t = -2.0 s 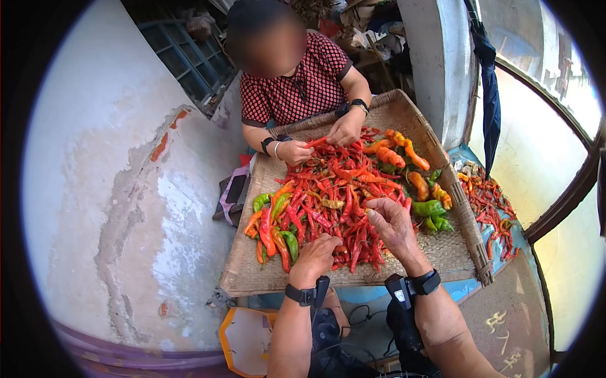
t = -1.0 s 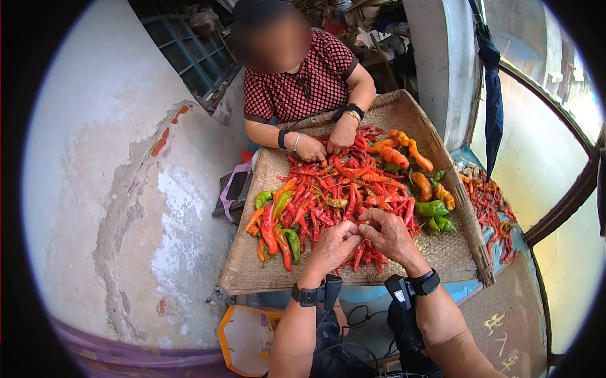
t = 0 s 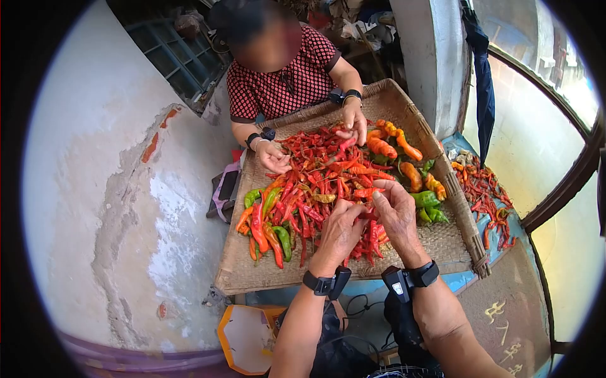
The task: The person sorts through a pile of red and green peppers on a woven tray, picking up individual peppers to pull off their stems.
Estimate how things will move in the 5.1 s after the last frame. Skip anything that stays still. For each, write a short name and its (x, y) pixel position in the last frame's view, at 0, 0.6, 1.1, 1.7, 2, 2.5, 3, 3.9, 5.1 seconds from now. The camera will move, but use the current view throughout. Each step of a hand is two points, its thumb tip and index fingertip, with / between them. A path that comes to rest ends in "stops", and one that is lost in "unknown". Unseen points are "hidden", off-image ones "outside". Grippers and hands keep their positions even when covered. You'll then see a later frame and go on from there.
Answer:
small orange-red pepper: hidden hidden hidden (371, 206) (330, 195) (315, 208) hidden hidden hidden
stubby orange pepper: hidden hidden hidden hidden hidden (339, 206) (356, 204) (349, 197) hidden
left hand: (362, 222)/(364, 209) (330, 193)/(308, 176) (382, 174)/(361, 158) (365, 214)/(359, 196) (352, 221)/(348, 209) (309, 207)/(307, 185) (337, 207)/(340, 190) (345, 204)/(344, 203) (343, 199)/(333, 188)
right hand: (376, 194)/(374, 185) (391, 188)/(389, 180) (401, 185)/(402, 174) (395, 189)/(393, 178) (344, 193)/(340, 184) (368, 197)/(364, 195) (356, 197)/(345, 206) (374, 190)/(367, 192) (381, 186)/(374, 190)

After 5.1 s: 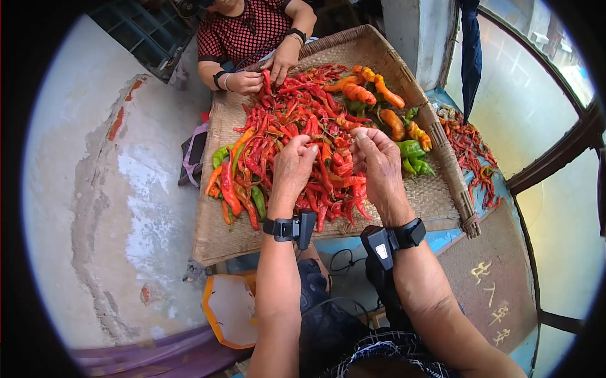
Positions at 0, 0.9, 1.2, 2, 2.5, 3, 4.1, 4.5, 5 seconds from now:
plump orange-red pepper: hidden (330, 138) (352, 126) hidden hidden hidden hidden hidden hidden
mottled yellow-orange pepper: hidden hidden hidden hidden (326, 155) hidden (319, 129) (291, 112) hidden
left hand: (318, 149)/(307, 138) (309, 146)/(311, 137) (328, 150)/(324, 148) (332, 149)/(328, 145) (281, 125)/(268, 117) (328, 164)/(326, 159) (315, 143)/(314, 144) (340, 167)/(333, 164) (286, 131)/(266, 118)
right hand: (360, 131)/(352, 137) (348, 139)/(343, 140) (336, 150)/(332, 153) (359, 134)/(353, 136) (357, 134)/(351, 133) (357, 135)/(351, 136) (362, 132)/(356, 135) stops

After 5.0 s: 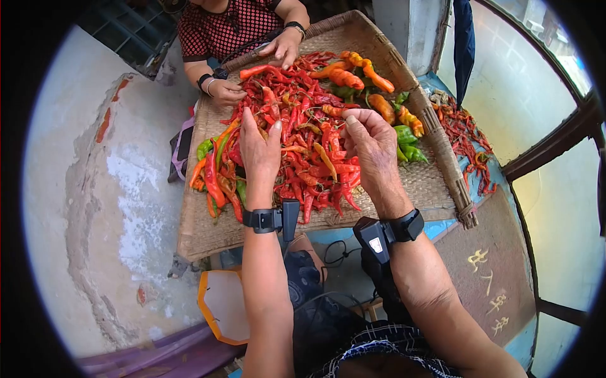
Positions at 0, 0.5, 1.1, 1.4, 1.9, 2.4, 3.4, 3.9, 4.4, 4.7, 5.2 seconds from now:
slender yellow-brown pepper: (325, 161) (319, 124) (269, 107) (269, 107) (269, 107) (269, 107) hidden hidden hidden hidden hidden
short orange-red pepper: hidden hidden hidden (326, 125) (286, 108) (286, 108) hidden hidden hidden hidden hidden
tapered red pepper: hidden hidden hidden hidden (285, 150) (284, 128) (273, 118) (273, 118) hidden hidden hidden
curved yellow-orange pepper: hidden hidden hidden hidden hidden hidden (302, 150) (309, 150) (292, 125) (256, 139) (256, 139)
left hand: (268, 120)/(247, 107) (314, 141)/(311, 137) (332, 160)/(331, 148) (321, 140)/(318, 138) (320, 162)/(320, 154) (284, 129)/(285, 125) (262, 118)/(256, 112) (290, 147)/(289, 139) (267, 124)/(269, 117) (320, 125)/(300, 99) (367, 134)/(355, 104)
right hand: (348, 116)/(342, 117) (350, 116)/(344, 116) (347, 117)/(341, 116) (353, 115)/(346, 114) (348, 117)/(342, 117) (346, 118)/(341, 118) (344, 119)/(339, 118) (358, 114)/(350, 115) (353, 115)/(346, 115) (376, 108)/(370, 104) (395, 106)/(388, 101)

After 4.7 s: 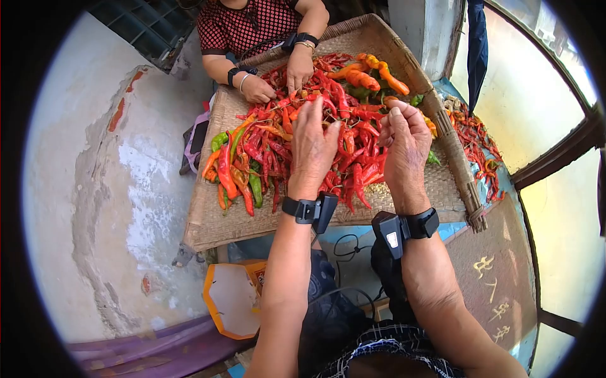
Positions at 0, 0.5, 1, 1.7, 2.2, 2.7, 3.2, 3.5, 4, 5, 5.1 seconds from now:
long pointed red pepper: hidden hidden (344, 166) (343, 129) (379, 107) (382, 103) (373, 105) (374, 105) (372, 106) (358, 108) (356, 110)
wrinkled red pepper: hidden hidden hidden hidden hidden (290, 151) (308, 149) (316, 157) hidden hidden hidden
left hand: (337, 123)/(319, 97) (382, 135)/(371, 105) (328, 168)/(322, 159) (326, 137)/(319, 130) (327, 137)/(315, 139) (281, 141)/(285, 132) (286, 135)/(292, 127) (299, 139)/(308, 138) (308, 146)/(312, 133) (354, 144)/(353, 130) (354, 146)/(352, 132)
right hand: (393, 108)/(387, 104) (411, 107)/(405, 102) (409, 108)/(403, 103) (345, 138)/(347, 146) (365, 125)/(366, 122) (367, 120)/(368, 117) (359, 123)/(359, 121) (361, 121)/(360, 123) (360, 122)/(358, 121) (351, 131)/(351, 130) (352, 136)/(353, 133)

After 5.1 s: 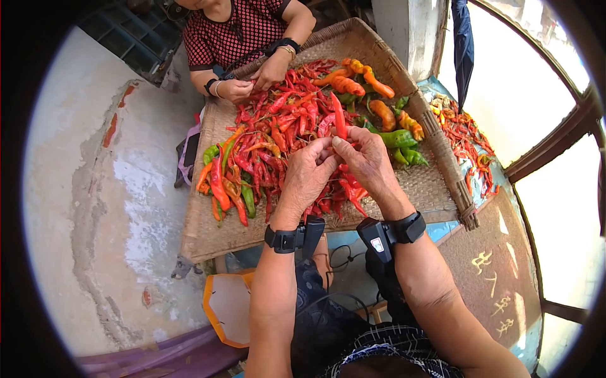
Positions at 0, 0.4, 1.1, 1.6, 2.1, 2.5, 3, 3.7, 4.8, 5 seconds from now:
long pointed red pepper: (339, 116) (278, 94) hidden hidden hidden hidden hidden hidden hidden hidden
curved orange-red pepper: hidden hidden hidden hidden hidden hidden hidden hidden (321, 152) (291, 132)
left hand: (338, 152)/(336, 138) (283, 119)/(273, 110) (303, 165)/(302, 160) (323, 168)/(312, 153) (259, 126)/(249, 119) (325, 162)/(314, 150) (304, 137)/(301, 128) (308, 141)/(307, 150) (314, 152)/(314, 145) (300, 137)/(299, 144)
right hand: (336, 143)/(337, 139) (357, 125)/(368, 108) (355, 129)/(360, 115) (349, 128)/(351, 114) (348, 127)/(351, 113) (352, 126)/(354, 113) (356, 126)/(359, 113) (364, 122)/(366, 110) (358, 127)/(361, 115) (353, 130)/(355, 117)

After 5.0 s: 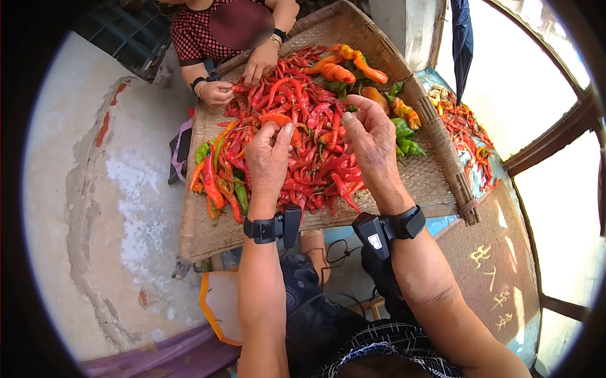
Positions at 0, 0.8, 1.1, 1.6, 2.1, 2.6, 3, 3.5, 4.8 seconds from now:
small green-stemmed orange pepper: hidden hidden hidden hidden hidden hidden (316, 141) (313, 128) hidden
left hand: (289, 126)/(289, 133) (287, 146)/(247, 130) (274, 143)/(249, 130) (344, 160)/(340, 134) (291, 142)/(263, 126) (312, 157)/(314, 129) (303, 146)/(299, 125) (298, 130)/(293, 107) (315, 161)/(311, 149)
right hand: (345, 117)/(347, 104) (336, 119)/(336, 105) (334, 121)/(335, 106) (329, 122)/(329, 106) (331, 123)/(332, 108) (329, 124)/(329, 109) (330, 123)/(329, 110) (319, 140)/(322, 125) (334, 120)/(328, 114)

